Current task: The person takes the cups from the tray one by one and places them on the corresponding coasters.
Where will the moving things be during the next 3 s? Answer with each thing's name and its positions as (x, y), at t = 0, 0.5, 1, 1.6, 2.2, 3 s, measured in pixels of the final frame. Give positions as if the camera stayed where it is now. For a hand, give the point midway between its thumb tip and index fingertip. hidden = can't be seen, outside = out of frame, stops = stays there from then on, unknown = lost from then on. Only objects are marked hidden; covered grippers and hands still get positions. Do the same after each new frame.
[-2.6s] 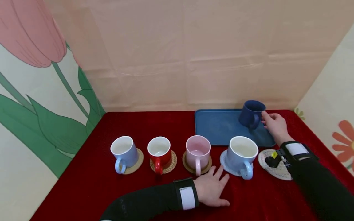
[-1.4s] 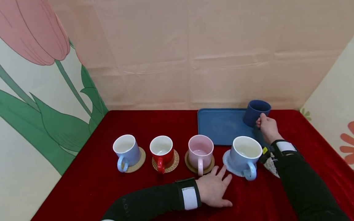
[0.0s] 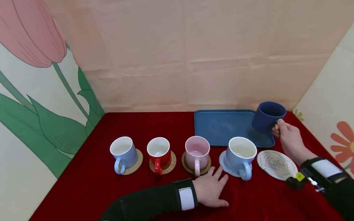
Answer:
dark navy mug: (268, 118) (280, 132) (281, 142) (284, 153) (284, 154) hidden
right hand: (283, 124) (298, 141) unknown

